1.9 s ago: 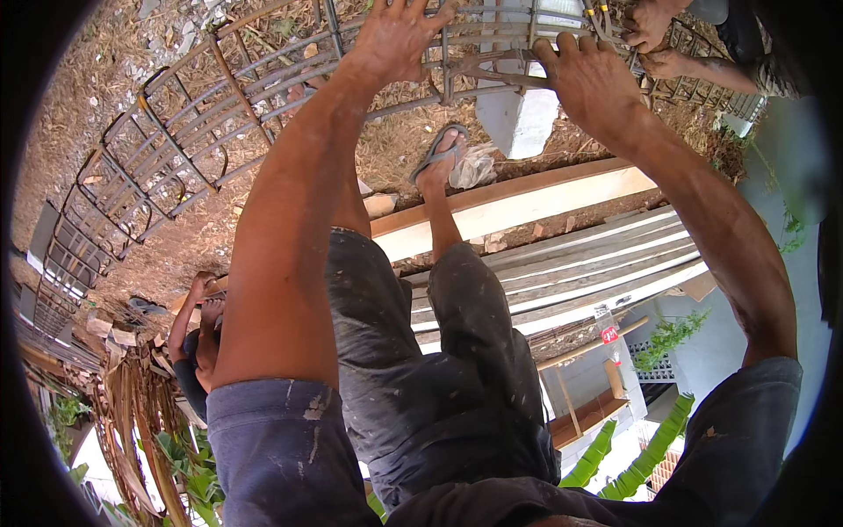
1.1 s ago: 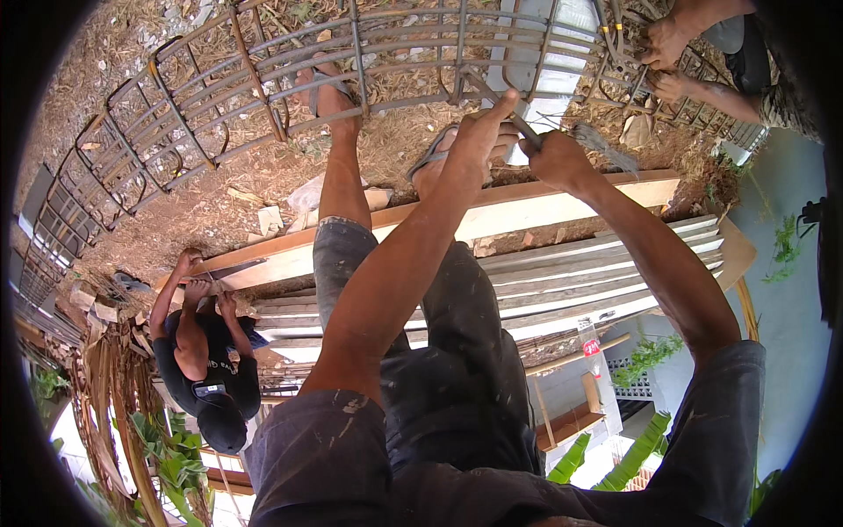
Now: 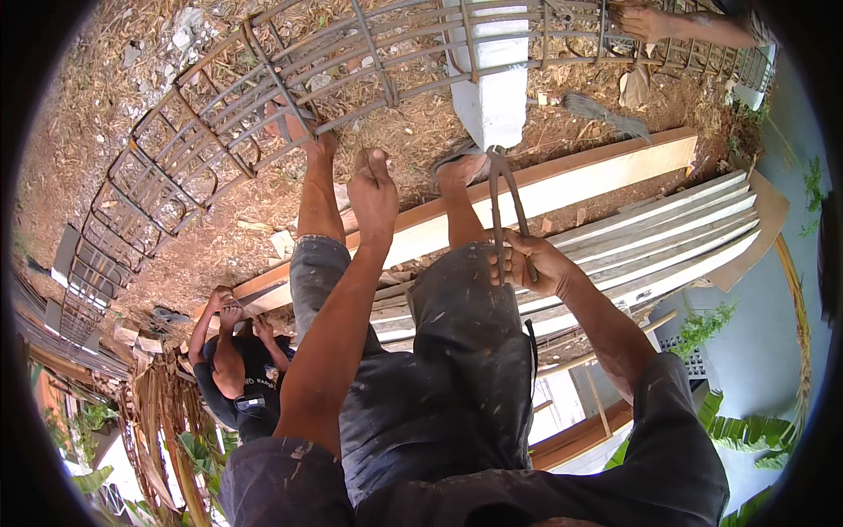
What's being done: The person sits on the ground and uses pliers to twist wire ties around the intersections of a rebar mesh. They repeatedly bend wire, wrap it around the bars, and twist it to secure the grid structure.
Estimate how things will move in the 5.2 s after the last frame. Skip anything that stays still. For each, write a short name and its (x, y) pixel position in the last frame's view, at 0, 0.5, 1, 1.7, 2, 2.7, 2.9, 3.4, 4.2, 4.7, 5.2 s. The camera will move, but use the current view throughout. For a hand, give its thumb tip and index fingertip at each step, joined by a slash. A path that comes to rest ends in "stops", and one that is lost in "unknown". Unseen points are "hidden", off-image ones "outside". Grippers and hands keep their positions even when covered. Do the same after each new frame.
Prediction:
long steel tying pliers: (506, 208) (548, 117) (547, 122) (547, 122) (547, 122) hidden hidden hidden hidden hidden hidden
thin tie wire piece: (374, 163) (523, 201) (557, 198) (592, 150) (591, 76) (571, 17) (565, 14) (530, 20) (516, 2) (522, 2) (529, 7)
left hand: (385, 148)/(388, 162) (514, 162)/(513, 172) (553, 161)/(552, 142) (559, 114)/(568, 118) (558, 71)/(550, 65) (574, 30)/(566, 14) (561, 26)/(556, 14) (534, 37)/(527, 33) outside (512, 9)/(503, 8) (524, 6)/(515, 4)
right hand: (510, 223)/(488, 233) (562, 144)/(563, 134) (565, 197)/(544, 200) (613, 147)/(601, 141) (631, 93)/(627, 84) (581, 12)/(574, 5) (572, 9)/(572, 1) (532, 5)/(524, 7) (536, 12)/(523, 6) (532, 13)/(524, 0) (537, 10)/outside

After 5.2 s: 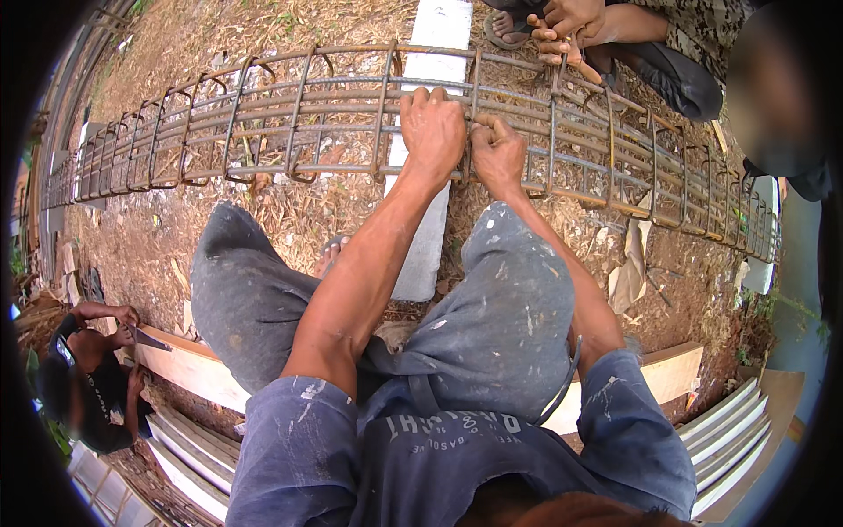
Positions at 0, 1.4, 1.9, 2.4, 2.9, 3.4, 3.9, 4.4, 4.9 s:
thin tie wire piece: (470, 123) (460, 125) (472, 130) (466, 133) (471, 139) (471, 134) (469, 139) stops
left hand: (460, 115)/(453, 116) (445, 137)/(445, 127) (466, 146)/(477, 143) (461, 146)/(470, 148) (463, 148)/(471, 151) (463, 142)/(471, 146) (465, 145)/(469, 142) (467, 144)/(472, 144) (461, 148)/(469, 150)
right hand: (480, 127)/(476, 121) (485, 133)/(466, 118) (499, 135)/(464, 121) (493, 139)/(465, 121) (480, 136)/(464, 128) (480, 137)/(464, 127) (482, 147)/(462, 125) stops

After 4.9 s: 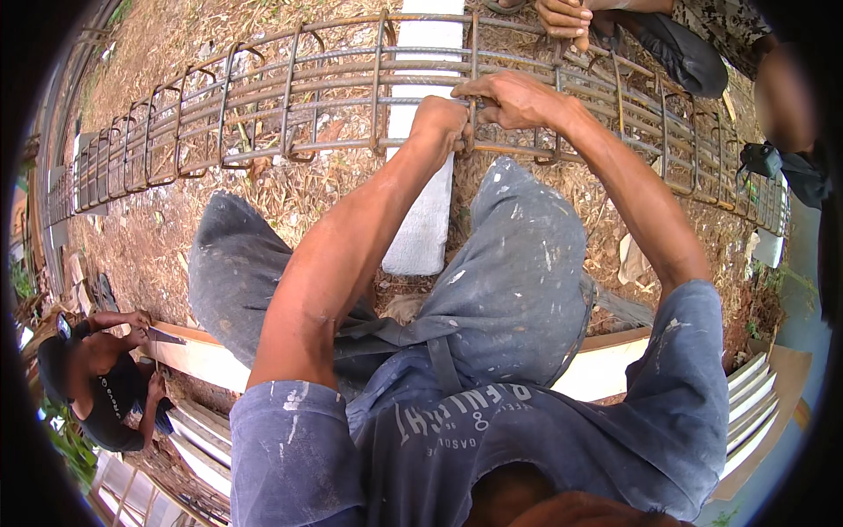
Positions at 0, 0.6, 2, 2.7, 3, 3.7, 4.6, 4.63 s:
long steel tying pliers: hidden hidden hidden hidden hidden hidden (601, 287) (616, 266)
thin tie wire piece: (469, 105) (471, 100) (485, 100) (476, 91) (495, 99) (461, 96) (480, 105) (480, 105)
left hand: (464, 114)/(473, 116) (462, 120)/(454, 122) (474, 106)/(469, 104) (482, 106)/(480, 111) (481, 104)/(478, 108) (467, 99)/(459, 106) (523, 129)/(522, 91) (529, 133)/(528, 95)
right hand: (489, 111)/(463, 90) (487, 98)/(477, 97) (509, 129)/(504, 117) (488, 78)/(491, 75) (504, 104)/(511, 102) (576, 129)/(561, 144) (589, 293)/(591, 246) (601, 295)/(605, 247)

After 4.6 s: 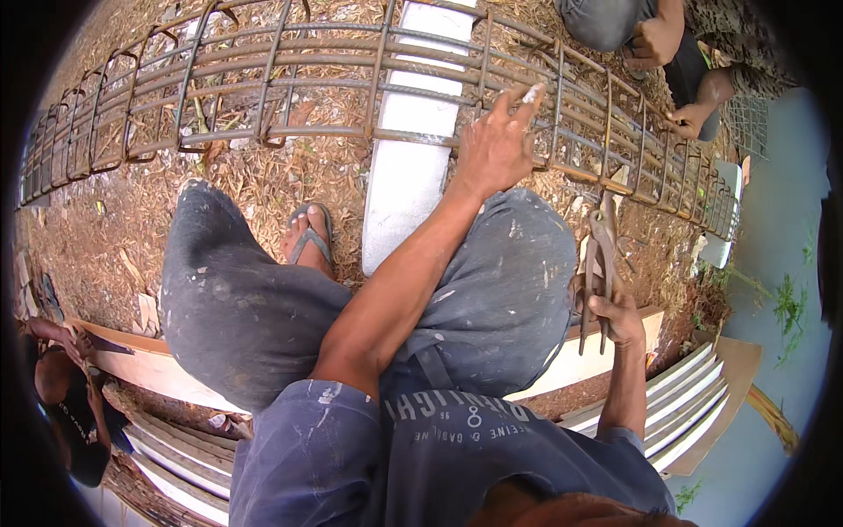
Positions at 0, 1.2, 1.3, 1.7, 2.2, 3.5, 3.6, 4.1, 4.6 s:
long steel tying pliers: (598, 270) (532, 87) (530, 93) (536, 151) (537, 107) (562, 128) (555, 114) (543, 132) (566, 91)
thin tie wire piece: (482, 101) (502, 99) (501, 102) (506, 107) (483, 101) (497, 99) stops
left hand: (528, 137)/(535, 101) (549, 147)/(545, 112) (532, 155)/(520, 126) (497, 166)/(496, 150) (522, 154)/(567, 146) (529, 93)/(564, 107) (520, 78)/(555, 93) (536, 95)/(554, 104) (540, 76)/(562, 86)
right hand: (585, 297)/(586, 251) (582, 98)/(589, 85) (573, 110)/(597, 113) (540, 165)/(555, 186) (564, 109)/(583, 135) (596, 157)/(605, 166) (593, 132)/(608, 143) (577, 164)/(583, 194) (619, 122)/(630, 109)

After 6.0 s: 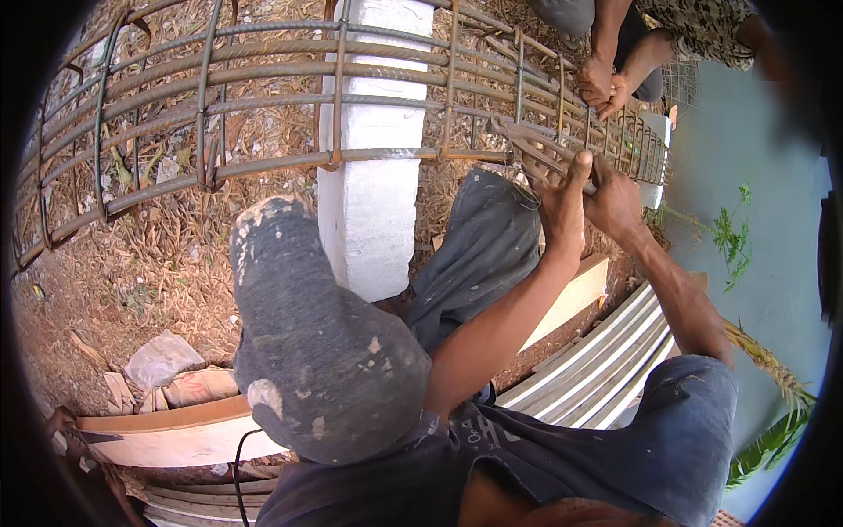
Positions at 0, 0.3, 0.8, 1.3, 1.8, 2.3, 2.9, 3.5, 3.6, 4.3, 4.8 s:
long steel tying pliers: (543, 153) (545, 245) (533, 247) (524, 249) stops
thin tie wire piece: hidden hidden hidden (560, 257) (540, 253) (526, 257) (545, 271) (549, 295) (551, 294) (570, 305) (579, 330)
left hand: (574, 151)/(545, 141) (556, 207)/(533, 172) (566, 223)/(559, 191) (556, 277)/(556, 244) (546, 237)/(538, 227) (527, 233)/(526, 229) (511, 274)/(505, 271) (510, 307)/(507, 297) (509, 312)/(508, 306) (512, 302)/(511, 297) (508, 282)/(514, 282)
right hand: (575, 185)/(592, 174) (542, 274)/(544, 265) (560, 255)/(542, 239) (579, 250)/(571, 241) (566, 246)/(557, 241) (554, 258)/(542, 257) (594, 263)/(589, 258) (627, 267)/(624, 261) (625, 266)/(623, 259) (641, 293)/(646, 288) (645, 327)/(652, 327)

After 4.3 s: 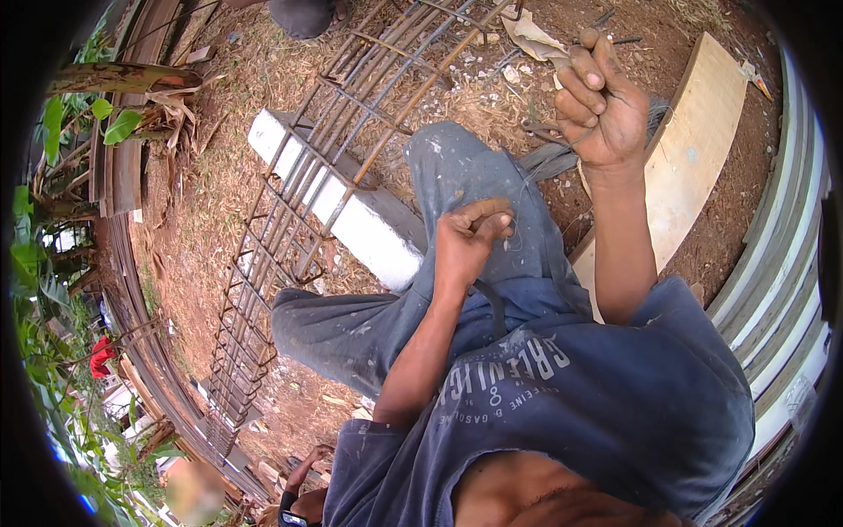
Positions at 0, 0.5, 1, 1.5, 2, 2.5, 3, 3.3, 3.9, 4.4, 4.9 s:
thin tie wire piece: (529, 171) (559, 191) (513, 172) (507, 206) (509, 182) (458, 59) (465, 44) (462, 34) (462, 29) (452, 38) (432, 61)
left hand: (501, 215)/(506, 208) (462, 206)/(460, 204) (404, 245)/(396, 233) (475, 245)/(484, 214) (466, 198)/(475, 184) (403, 70)/(401, 56) (460, 51)/(468, 50) (465, 38)/(472, 35) (462, 32)/(460, 30) (453, 48)/(460, 45) (441, 67)/(446, 61)
right hand: (607, 47)/(585, 37) (680, 80)/(675, 67) (659, 38)/(637, 32) (497, 211)/(492, 224) (531, 174)/(514, 190) (506, 65)/(507, 66) (464, 25)/(472, 23) (461, 25)/(466, 23) (454, 20)/(462, 17) (436, 30)/(440, 28) (424, 52)/(418, 51)

